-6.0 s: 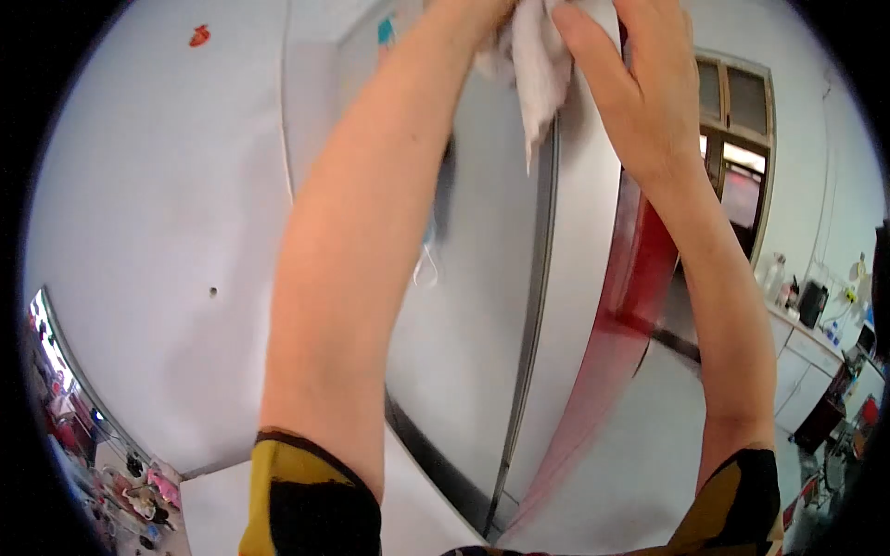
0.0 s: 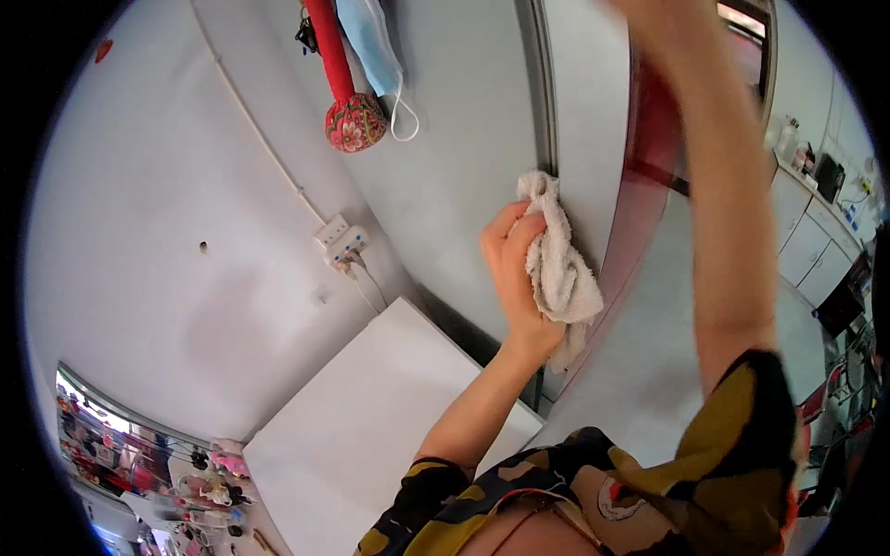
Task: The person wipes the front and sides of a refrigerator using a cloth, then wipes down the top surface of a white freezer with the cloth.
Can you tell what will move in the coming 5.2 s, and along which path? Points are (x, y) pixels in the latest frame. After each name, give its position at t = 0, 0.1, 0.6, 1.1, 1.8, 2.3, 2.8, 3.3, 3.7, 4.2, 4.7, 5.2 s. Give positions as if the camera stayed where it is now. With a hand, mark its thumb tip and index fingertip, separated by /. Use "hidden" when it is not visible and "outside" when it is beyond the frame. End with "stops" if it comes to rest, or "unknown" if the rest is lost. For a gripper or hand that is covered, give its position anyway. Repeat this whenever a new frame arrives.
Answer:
white cleaning cloth: hidden (558, 264) (538, 351) (524, 285) (479, 358) (486, 371) (537, 227) (530, 337) (475, 232) (511, 347) (537, 346) (546, 366)

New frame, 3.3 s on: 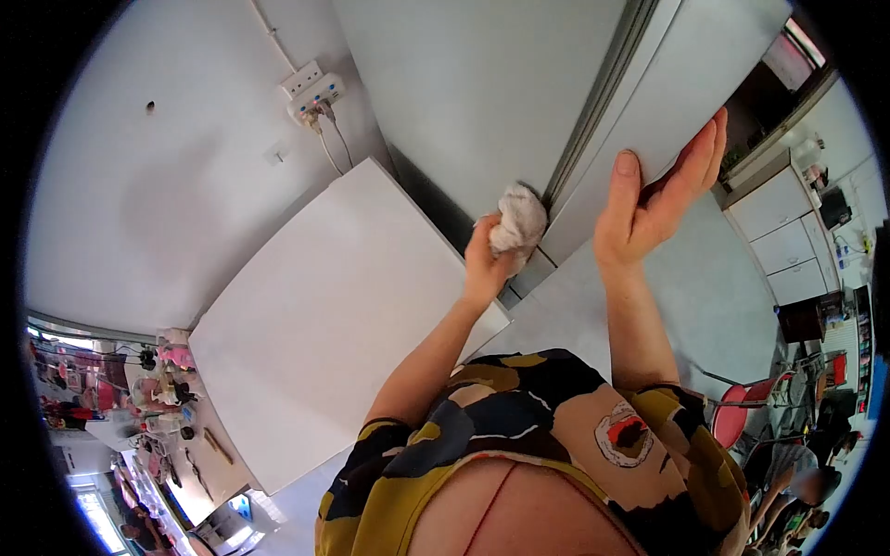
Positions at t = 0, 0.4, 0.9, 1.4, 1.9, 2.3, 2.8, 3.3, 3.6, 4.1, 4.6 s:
white cleaning cloth: (519, 222) (493, 82) (495, 229) (523, 234) (529, 258) (546, 320) (504, 264) (435, 273) (454, 302) (432, 316) (444, 283)
left hand: (510, 243)/(501, 215) (491, 131)/(459, 89) (497, 247)/(483, 214) (522, 257)/(515, 220) (541, 282)/(516, 256) (547, 327)/(536, 300) (507, 273)/(472, 245) (455, 311)/(437, 277) (448, 323)/(436, 302) (334, 319)/(322, 305) (337, 322)/(324, 308)

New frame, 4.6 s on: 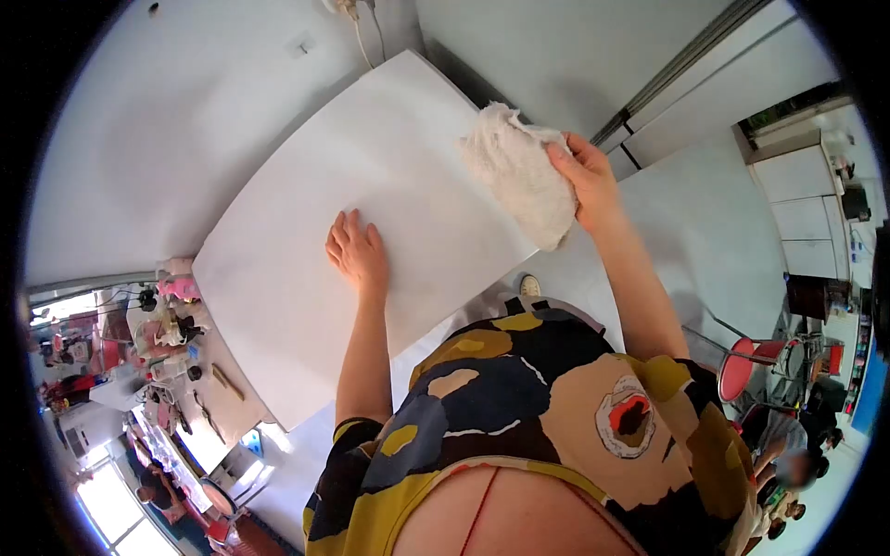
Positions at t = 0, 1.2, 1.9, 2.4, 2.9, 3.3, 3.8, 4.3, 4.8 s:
white cleaning cloth: (519, 172) (448, 126) (391, 72) (439, 110) (487, 156) (418, 87) (405, 77) (495, 175) (429, 103)
right hand: (544, 144)/(537, 140) (464, 132)/(467, 102) (401, 72)/(400, 51) (454, 120)/(458, 94) (500, 169)/(507, 140) (433, 92)/(438, 70) (417, 82)/(421, 62) (517, 189)/(516, 156) (445, 108)/(446, 83)

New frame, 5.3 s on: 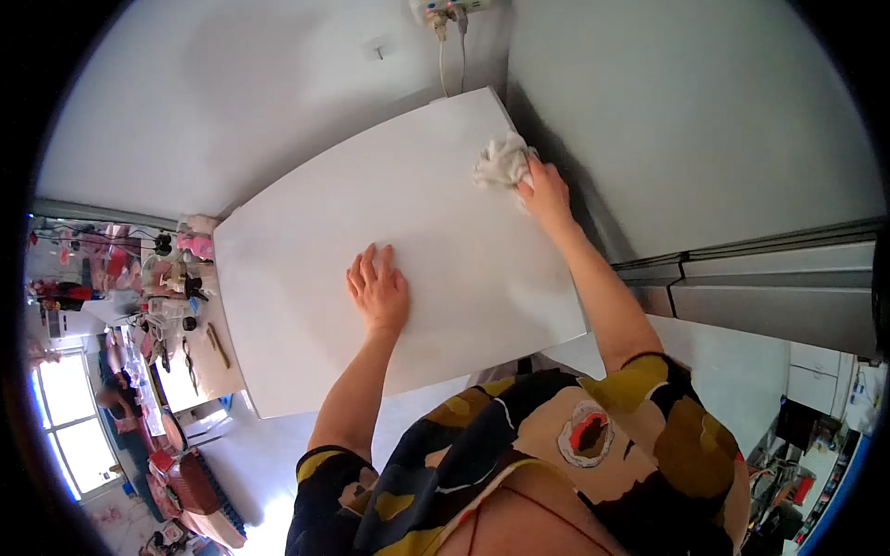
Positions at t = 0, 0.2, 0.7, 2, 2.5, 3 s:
white cleaning cloth: (502, 164) (514, 186) (471, 107) (545, 251) (545, 236) (563, 285)
right hand: (515, 178)/(526, 151) (525, 200)/(536, 173) (484, 112)/(491, 92) (560, 275)/(569, 244) (560, 258)/(573, 230) (573, 305)/(589, 277)

